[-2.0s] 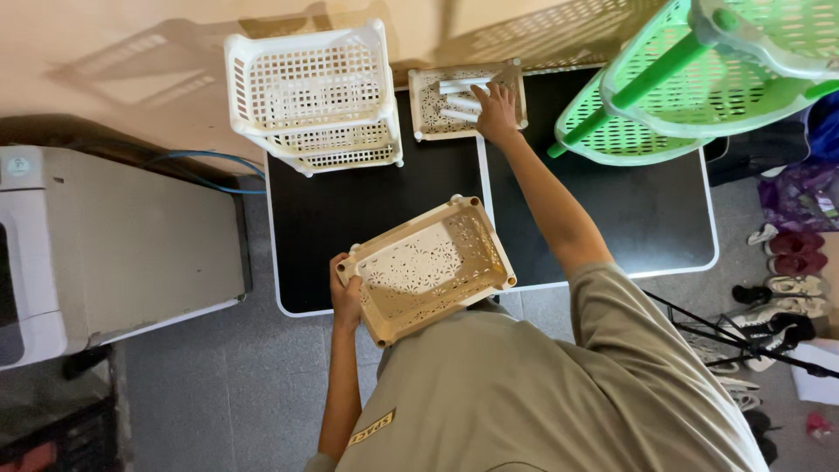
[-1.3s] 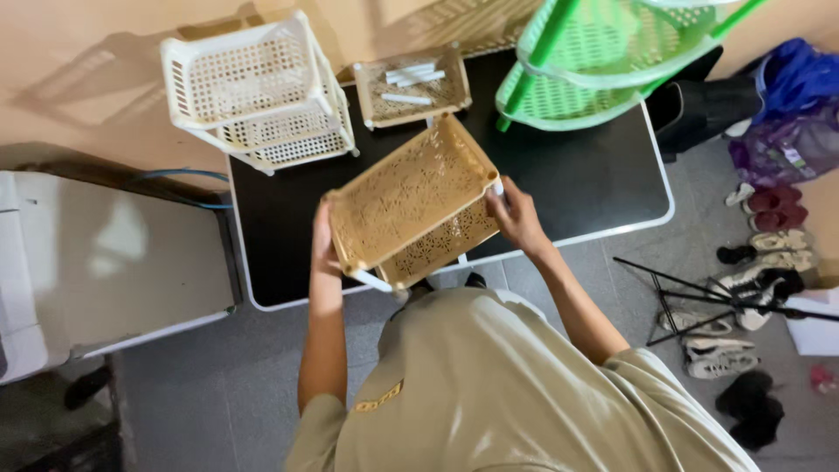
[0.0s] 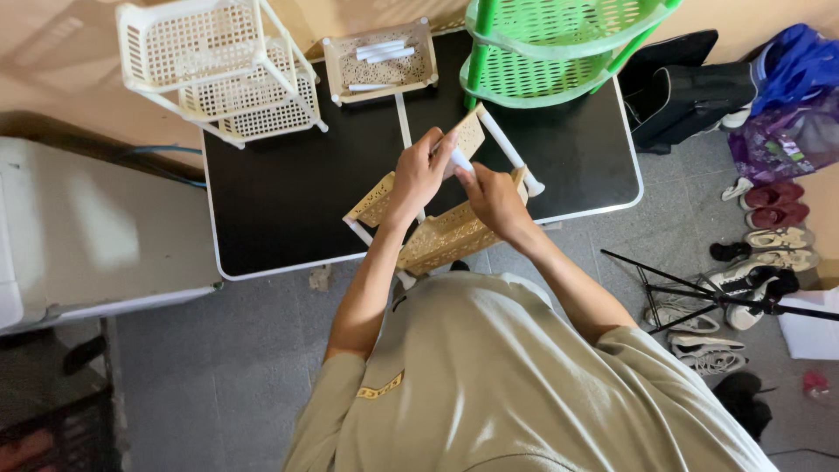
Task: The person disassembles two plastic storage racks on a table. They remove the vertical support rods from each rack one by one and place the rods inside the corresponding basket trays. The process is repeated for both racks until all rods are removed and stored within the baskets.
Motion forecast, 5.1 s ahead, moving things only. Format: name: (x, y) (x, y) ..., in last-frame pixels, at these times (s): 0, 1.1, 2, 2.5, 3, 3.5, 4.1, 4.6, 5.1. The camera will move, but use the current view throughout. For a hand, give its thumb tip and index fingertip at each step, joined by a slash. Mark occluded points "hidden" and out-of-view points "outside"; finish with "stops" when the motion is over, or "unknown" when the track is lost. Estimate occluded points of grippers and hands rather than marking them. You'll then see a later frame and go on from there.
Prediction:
beige perforated tray (middle tier): (419, 168) (417, 137) (398, 152) (403, 132) (391, 155) (403, 141) (408, 132) (416, 113) (412, 106)
beige perforated tray (bottom tier): (456, 233) (457, 205) (452, 210) (449, 208) (440, 225) (457, 197) (452, 199) (477, 174) (467, 175)
white plastic rod: (502, 140) (503, 108) (440, 137) (438, 171) (473, 141) (446, 144) (444, 159) (435, 136) (426, 132)
white plastic rod: (463, 163) (453, 192) (391, 225) (380, 229) (341, 237) (364, 217) (379, 209) (391, 202) (381, 197)
white plastic rod: (361, 232) (372, 216) (416, 186) (396, 199) (374, 214) hidden hidden hidden hidden
white plastic rod: hidden hidden (451, 124) (475, 111) (482, 107) (489, 102) (495, 108) (501, 79) (492, 83)
small white plastic foot: (534, 186) hidden hidden (481, 221) (510, 202) (503, 210) (494, 220) (488, 217) (482, 215)
small white plastic foot: hidden (504, 242) (426, 254) (412, 258) (380, 278) (404, 251) (396, 244) (420, 230) (407, 224)
small white plastic foot: hidden hidden hidden hidden hidden (528, 147) (533, 156) (551, 127) (537, 130)
left hand: (453, 134)/(440, 153) (416, 133)/(419, 151) (426, 110)/(420, 130) (402, 115)/(403, 131) (363, 127)/(366, 141) (432, 100)/(430, 118) (423, 98)/(421, 115) (417, 87)/(420, 101) (403, 78)/(404, 94)
right hand: (461, 175)/(469, 186) (505, 130)/(520, 119) (435, 134)/(446, 161) (463, 129)/(460, 148) (466, 130)/(469, 155) (436, 147)/(446, 159) (432, 141)/(446, 175) (421, 138)/(440, 154) (416, 130)/(425, 149)

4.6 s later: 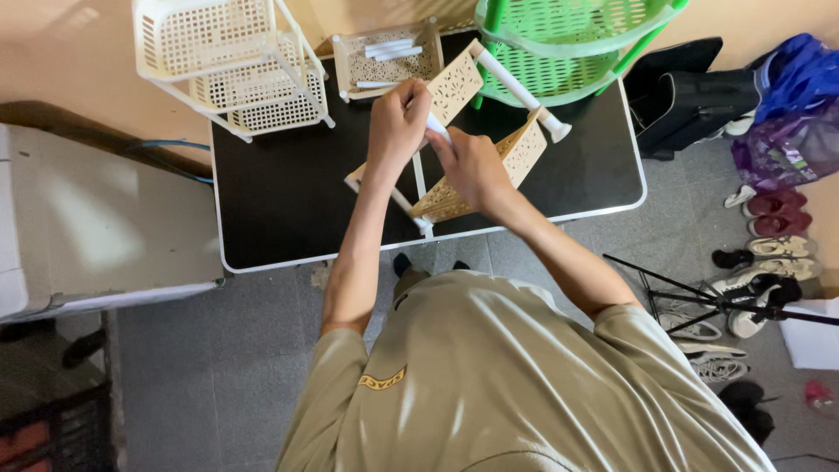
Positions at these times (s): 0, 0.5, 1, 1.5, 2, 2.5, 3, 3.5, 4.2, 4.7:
beige perforated tray (middle tier): (423, 111) (420, 105) (414, 101) (408, 102) (416, 132) (420, 138) (410, 145) (419, 161) (411, 121) (415, 118)
beige perforated tray (bottom tier): (482, 173) (472, 174) (463, 168) (459, 177) (470, 193) (511, 196) (596, 209) (591, 201) (559, 181) (556, 182)
white plastic rod: (442, 135) (433, 131) (429, 147) (392, 187) (401, 210) (421, 215) (515, 197) (532, 166) (512, 138) (511, 139)
white plastic rod: (397, 199) (387, 194) (384, 191) (421, 175) (454, 161) (485, 148) (566, 148) (572, 134) (552, 116) (557, 117)
white plastic rod: hidden hidden hidden (445, 119) (507, 106) (541, 103) (654, 120) (666, 111) (641, 101) (643, 109)
white plastic rod: (507, 80) (498, 84) (499, 79) (477, 91) (471, 154) (475, 170) (626, 168) (661, 159) (631, 146) (624, 150)
small white plastic foot: (492, 216) (486, 213) (481, 210) (441, 237) (428, 243) (458, 257) (537, 252) (531, 226) (499, 195) (498, 194)
small white plastic foot: (425, 227) (412, 222) (402, 212) hidden hidden hidden hidden hidden hidden hidden
small white plastic foot: hidden hidden hidden hidden (530, 149) (573, 146) (673, 174) hidden hidden hidden
small white plastic foot: (556, 127) (541, 131) (534, 134) (524, 162) (508, 213) (550, 223) (594, 233) (642, 244) (598, 222) (592, 223)
left hand: (425, 86)/(428, 100) (412, 78)/(411, 94) (408, 69)/(407, 92) (347, 114)/(349, 137) (461, 102)/(441, 124) (429, 74)/(427, 99) (392, 183)/(385, 187) (393, 216)/(389, 208) (381, 164)/(385, 154) (382, 161)/(383, 157)
right hand: (428, 136)/(445, 153) (423, 129)/(431, 149) (413, 151)/(423, 163) (487, 103)/(482, 121) (464, 143)/(467, 164) (465, 173)/(478, 187) (616, 160)/(618, 193) (659, 144)/(649, 176) (632, 125)/(618, 158) (627, 130)/(612, 163)

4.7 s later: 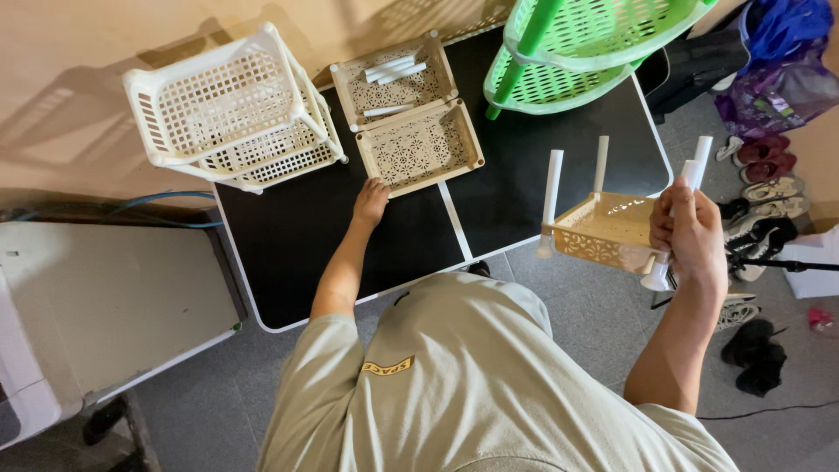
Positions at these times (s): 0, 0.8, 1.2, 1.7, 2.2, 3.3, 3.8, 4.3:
beige perforated tray (middle tier): (419, 147) (435, 184) stops
beige perforated tray (bottom tier): (608, 232) (547, 222) (526, 243) (490, 228) (494, 233) (457, 239) (462, 249) (486, 244)
white plastic rod: (552, 187) (502, 208) (516, 202) (463, 243) (553, 280) (573, 212) (580, 196) (569, 250)
white plastic rod: (602, 164) (526, 143) (534, 170) (535, 137) (568, 199) (543, 191) (586, 214) (541, 256)
white plastic rod: (700, 157) (609, 149) (596, 202) (584, 192) (521, 252) (515, 256) (547, 259) (587, 214)
white plastic rod: (682, 199) (624, 231) (618, 256) (543, 302) (504, 342) (472, 353) (445, 364) (504, 287)
small white plastic foot: (545, 246) (488, 264) (469, 255) (420, 271) (481, 252) (403, 254) (376, 289) (418, 326)
small white plastic foot: hidden hidden hidden hidden (509, 170) (480, 172) (523, 165) (496, 216)
small white plastic foot: (655, 275) (588, 286) (545, 300) (493, 318) hidden hidden hidden hidden
left hand: (390, 195)/(391, 190) (484, 243)/(478, 238) (473, 256)/(457, 238) (455, 258)/(401, 252) (495, 273)/(472, 235) (436, 269)/(403, 243) (414, 303)/(380, 273) (504, 245)/(483, 215)
right hand: (684, 179)/(668, 210) (622, 222)/(613, 244) (620, 246)/(603, 270) (540, 310)/(525, 302) (534, 250)/(527, 291) (560, 224)/(558, 219) (557, 174)/(543, 200) (544, 264)/(528, 270)

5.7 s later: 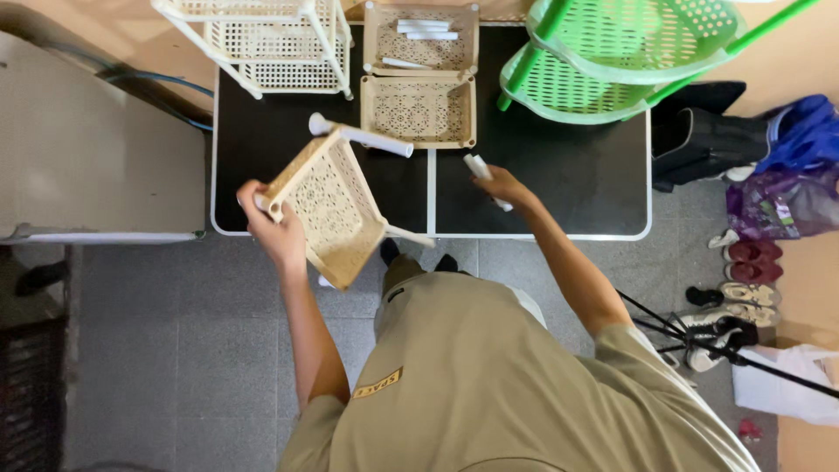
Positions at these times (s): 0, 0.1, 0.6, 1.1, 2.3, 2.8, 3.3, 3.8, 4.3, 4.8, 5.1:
beige perforated tray (bottom tier): (328, 207) (330, 219) (341, 212) (392, 172) (399, 142) (372, 198) (390, 190) (427, 158) (410, 185) (382, 194) (357, 199)
white plastic rod: (490, 182) (476, 174) (424, 105) (439, 109) stops
white plastic rod: (485, 184) (469, 173) (416, 116) stops
white plastic rod: (378, 142) (373, 151) (393, 156) (462, 161) (471, 207) (459, 136) (434, 124) stops
white plastic rod: (410, 236) (416, 244) (422, 237) (460, 201) (497, 104) (447, 126) (491, 162) (472, 162) (473, 186) (440, 197) (477, 213)
small white plastic foot: (324, 279) (329, 287) hidden hidden hidden hidden hidden (497, 112) (481, 129) (418, 127) (389, 125)
small white plastic foot: (261, 202) (258, 210) (275, 208) (331, 177) hidden hidden hidden hidden hidden hidden hidden
small white plastic foot: (319, 125) (318, 135) (336, 130) (422, 108) (316, 117) (309, 154) (303, 188) (344, 196) (331, 216) (317, 246) (298, 265)
small white plastic foot: hidden hidden hidden hidden (450, 69) (414, 118) (450, 118) (450, 118) (442, 128) (385, 126) (313, 143)
left hand: (282, 204)/(262, 183) (280, 214)/(259, 195) (295, 206)/(279, 195) (370, 195)/(300, 151) (350, 142)/(345, 120) (301, 208)/(296, 188) (329, 207)/(323, 183) (446, 171)/(432, 101) (449, 152)/(436, 123) (387, 133)/(388, 127) (333, 164)/(315, 150)
right hand: (473, 180)/(471, 176) (457, 171)/(459, 163) (421, 107)/(426, 104) (468, 154)/(461, 179) (481, 207)/(477, 214) (461, 141)/(467, 133) (479, 133)/(467, 162) (468, 170)/(468, 188) (475, 173)/(477, 203) (445, 203)/(459, 221) (474, 210)/(471, 216)

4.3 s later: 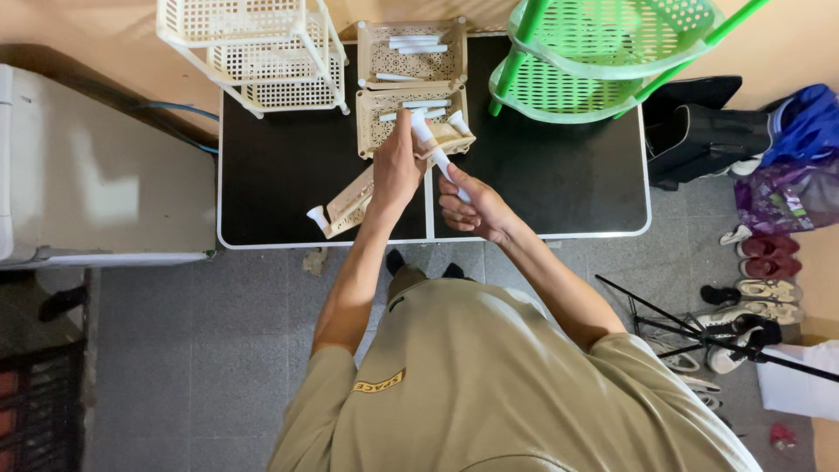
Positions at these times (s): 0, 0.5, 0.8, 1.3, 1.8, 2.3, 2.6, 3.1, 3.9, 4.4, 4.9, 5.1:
beige perforated tray (bottom tier): (393, 181) (369, 193) (345, 199) (357, 227) (383, 193) (397, 179) (395, 185) (396, 200) (408, 226) (409, 219) (436, 197) (441, 206)
white plastic rod: (451, 176) (420, 189) (463, 205) (395, 119) stops
small white plastic foot: (458, 122) (399, 125) (371, 126) (372, 146) (355, 102) (373, 84) (373, 96) hidden hidden (464, 151) (404, 193) (415, 198)
small white plastic foot: hidden hidden hidden hidden hidden (484, 211) (481, 207) (466, 198) (383, 230) (394, 252) (428, 232) (443, 243)
small white plastic foot: (317, 216) (308, 247) (291, 267) (343, 269) (388, 270) (429, 271) (428, 276) hidden hidden hidden hidden hidden
small white plastic foot: (419, 123) (367, 127) (298, 148) (286, 195) hidden hidden hidden hidden hidden hidden hidden hidden
left hand: (430, 147)/(414, 118) (370, 134)/(371, 128) (319, 167)/(300, 155) (310, 206)/(293, 195) (319, 178)/(323, 161) (344, 169)/(353, 163) (353, 178)/(367, 174) (346, 185)/(351, 176) (370, 187)/(374, 182) (367, 182)/(373, 177) (343, 142)/(353, 129) (357, 130)/(373, 119)
right hand: (455, 165)/(459, 194) (430, 197)/(445, 214) (463, 205)/(460, 210) (426, 120)/(429, 105) (451, 182)/(448, 201) (489, 189)/(478, 215) (492, 191)/(475, 206) (473, 201)/(472, 189) (455, 138)/(439, 139) (475, 139)/(475, 136) (476, 181)/(470, 175) (479, 187)/(473, 182)

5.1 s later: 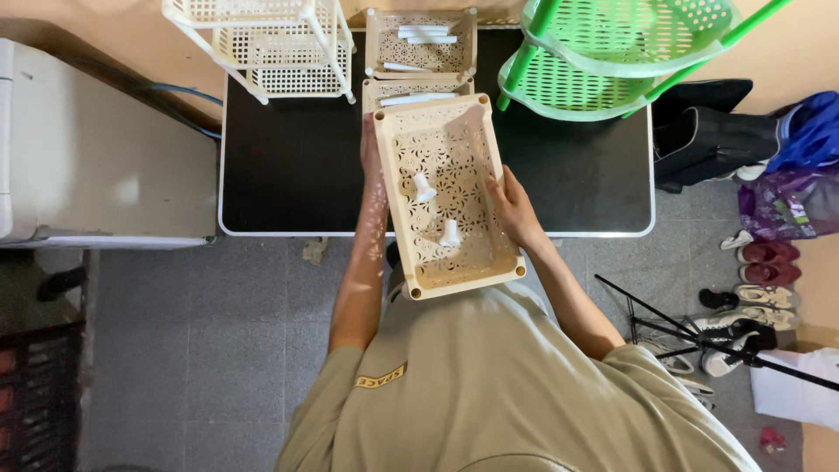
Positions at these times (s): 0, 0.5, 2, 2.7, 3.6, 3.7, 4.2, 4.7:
beige perforated tray (bottom tier): (450, 197) (453, 198) (495, 170) (448, 200) (419, 188) (421, 190) (424, 194) (432, 186)
small white plastic foot: (423, 187) (457, 148) (514, 198) (466, 192) (420, 185) (421, 186) (428, 179) (446, 188)
small white plastic foot: (450, 233) (483, 232) (498, 228) (485, 207) (432, 190) (434, 192) (455, 196) (458, 185)
small white plastic foot: hidden hidden (419, 228) (378, 250) (409, 207) (415, 200) (395, 197) (401, 193)
small white plastic foot: hidden hidden (530, 134) (427, 161) (386, 170) (388, 172) (390, 180) (398, 174)
left hand: (367, 115)/(384, 105) (393, 133)/(410, 131) (416, 215)/(419, 227) (369, 235)/(375, 239) (410, 196)/(408, 193) (416, 185)/(410, 179) (382, 214)/(367, 197) (384, 192)/(361, 184)
right hand: (489, 178)/(483, 173) (494, 181)/(490, 168) (532, 180)/(526, 179) (458, 174)/(455, 169) (462, 178)/(468, 166) (476, 193)/(484, 179) (479, 208)/(478, 192) (479, 197)/(486, 193)

